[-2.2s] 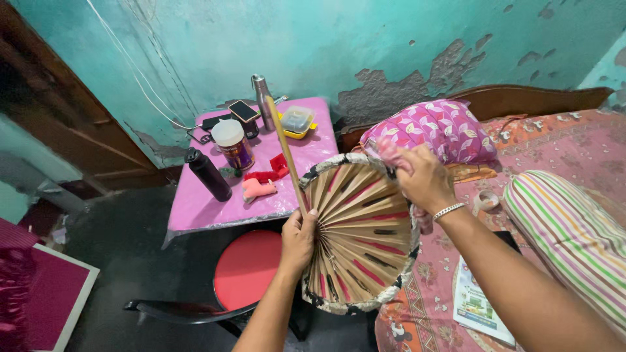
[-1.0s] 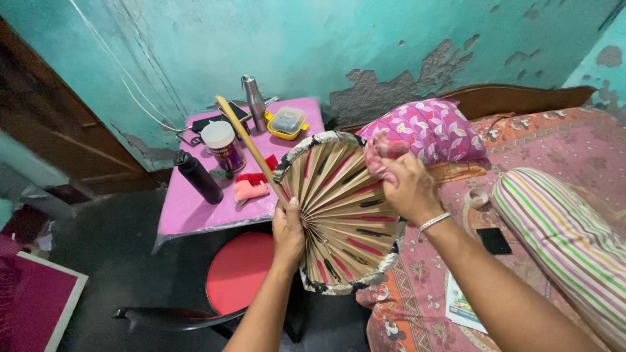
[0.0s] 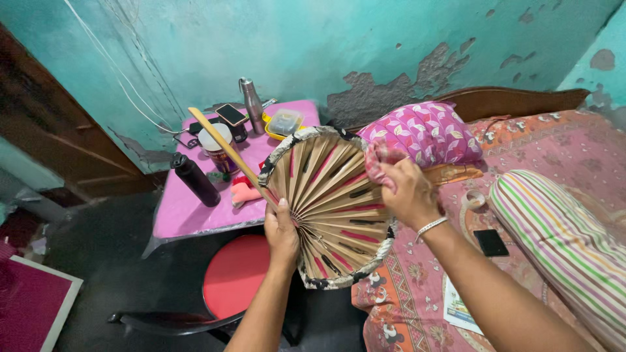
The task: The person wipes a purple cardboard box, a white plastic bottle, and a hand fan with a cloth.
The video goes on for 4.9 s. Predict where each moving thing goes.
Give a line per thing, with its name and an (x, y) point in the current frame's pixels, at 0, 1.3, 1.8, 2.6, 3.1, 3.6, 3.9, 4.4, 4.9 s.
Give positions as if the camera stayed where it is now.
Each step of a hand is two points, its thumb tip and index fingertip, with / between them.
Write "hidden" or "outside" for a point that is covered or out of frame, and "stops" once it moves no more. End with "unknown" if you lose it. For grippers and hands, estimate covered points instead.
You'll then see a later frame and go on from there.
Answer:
round palm-leaf hand fan: (328, 207) (324, 205) (325, 211) (323, 195) (313, 201) (321, 199) (314, 205) (302, 200) (317, 202)
red and white checked cloth: (383, 162) (348, 196) (393, 190) (331, 208) (397, 184) (338, 211) (356, 213) (369, 219) (345, 222)
left hand: (282, 199)/(286, 188) (295, 200)/(298, 193) (280, 201)/(287, 196) (286, 202)/(293, 196) (269, 203)/(276, 196) (283, 204)/(289, 198) (274, 206)/(283, 205) (260, 208)/(269, 204) (277, 206)/(288, 206)
right hand: (389, 182)/(383, 167) (354, 222)/(345, 205) (398, 193)/(389, 183) (340, 232)/(329, 215) (403, 203)/(397, 189) (344, 228)/(334, 219) (360, 227)/(350, 214) (370, 234)/(364, 220) (350, 240)/(344, 223)

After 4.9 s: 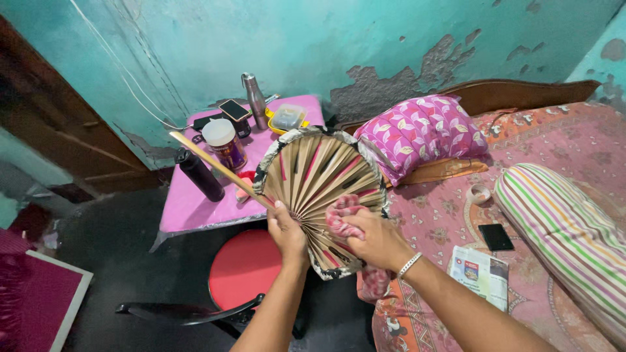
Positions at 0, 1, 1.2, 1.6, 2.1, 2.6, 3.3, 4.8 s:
round palm-leaf hand fan: (317, 198) (303, 197) (288, 198) (297, 191) (296, 190) (305, 191) (297, 192) (294, 184)
red and white checked cloth: (345, 218) (337, 224) (359, 220) (347, 228) (357, 228) (336, 235) (362, 208) (342, 233)
left hand: (277, 203)/(288, 202) (259, 210)/(272, 211) (250, 211)/(260, 205) (254, 207)/(263, 195) (253, 210)/(263, 198) (262, 211)/(267, 199) (252, 211)/(259, 197) (252, 210)/(251, 199)
right hand: (350, 236)/(344, 219) (342, 243)/(334, 228) (363, 232)/(357, 222) (351, 247)/(341, 231) (362, 244)/(355, 229) (336, 254)/(329, 241) (367, 227)/(361, 212) (348, 247)/(339, 237)

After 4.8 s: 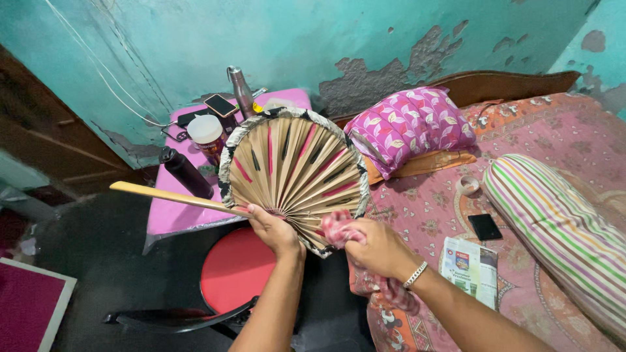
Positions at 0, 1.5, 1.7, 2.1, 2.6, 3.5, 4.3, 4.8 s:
round palm-leaf hand fan: (291, 181) (332, 207) (318, 219) (248, 244) (145, 303) (139, 305) (197, 310) (225, 294)
red and white checked cloth: (342, 231) (357, 189) (358, 221) (343, 214) (273, 274) outside (275, 262) (286, 260)
left hand: (248, 208)/(247, 196) (297, 203)/(306, 198) (270, 215)/(284, 212) (191, 258)/(205, 243) (73, 338)/(101, 321) (121, 332)/(142, 314) (124, 342)/(142, 318) (179, 311)/(192, 289)
right hand: (348, 244)/(339, 235) (352, 216)/(352, 190) (359, 211)/(352, 208) (348, 200)/(343, 203) (270, 245)/(267, 248) outside (266, 275)/(272, 261) (278, 277)/(282, 254)

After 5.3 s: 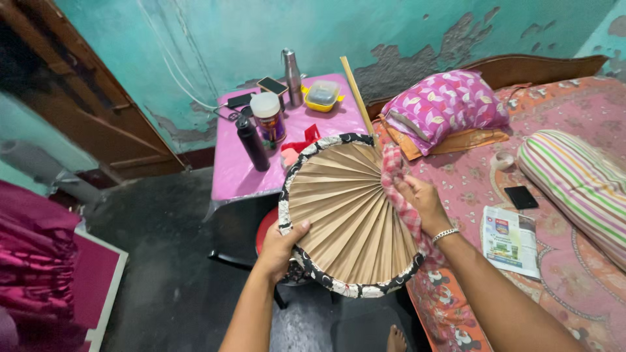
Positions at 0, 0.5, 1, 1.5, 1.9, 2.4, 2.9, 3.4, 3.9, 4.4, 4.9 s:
round palm-leaf hand fan: (350, 215) (363, 249) (363, 242) (367, 259) (376, 277) (385, 293) (355, 272) (360, 234) (380, 234) (382, 234) (392, 178)
red and white checked cloth: (399, 196) (388, 194) (397, 190) (389, 180) (376, 173) (346, 165) (393, 214) (378, 197) (372, 191) (389, 176) (366, 192)
left hand: (307, 222)/(308, 208) (346, 189)/(337, 184) (362, 196)/(352, 188) (363, 210)/(351, 203) (383, 229)/(371, 215) (394, 246)/(385, 233) (341, 215)/(332, 210) (341, 189)/(338, 185) (347, 207)/(338, 208) (355, 215)/(344, 209) (361, 208)/(361, 211)
right hand: (396, 182)/(398, 191) (392, 192)/(390, 189) (408, 171)/(397, 182) (406, 157)/(392, 157) (384, 154)/(371, 157) (346, 135)/(347, 144) (387, 208)/(384, 205) (385, 199)/(377, 182) (381, 202)/(386, 190) (385, 186)/(382, 161) (391, 197)/(382, 185)

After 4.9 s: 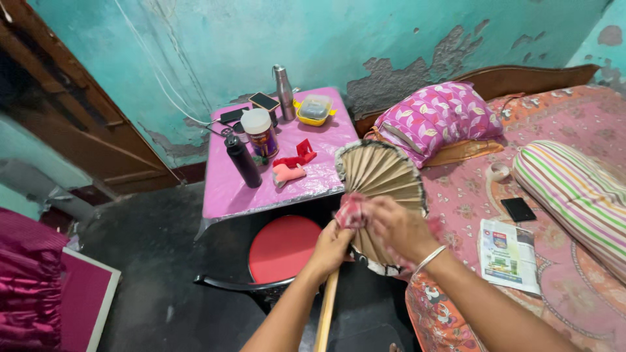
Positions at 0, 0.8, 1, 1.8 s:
round palm-leaf hand fan: (383, 196) (395, 186) (394, 180) (410, 186)
red and white checked cloth: (356, 212) (387, 178) (397, 155) (380, 149)
left hand: (353, 227)/(353, 230) (368, 216)/(370, 220) (368, 212)/(370, 218) (372, 209)/(375, 208)
right hand: (382, 216)/(372, 205) (394, 183)/(388, 177) (402, 162)/(397, 157) (384, 161)/(382, 153)

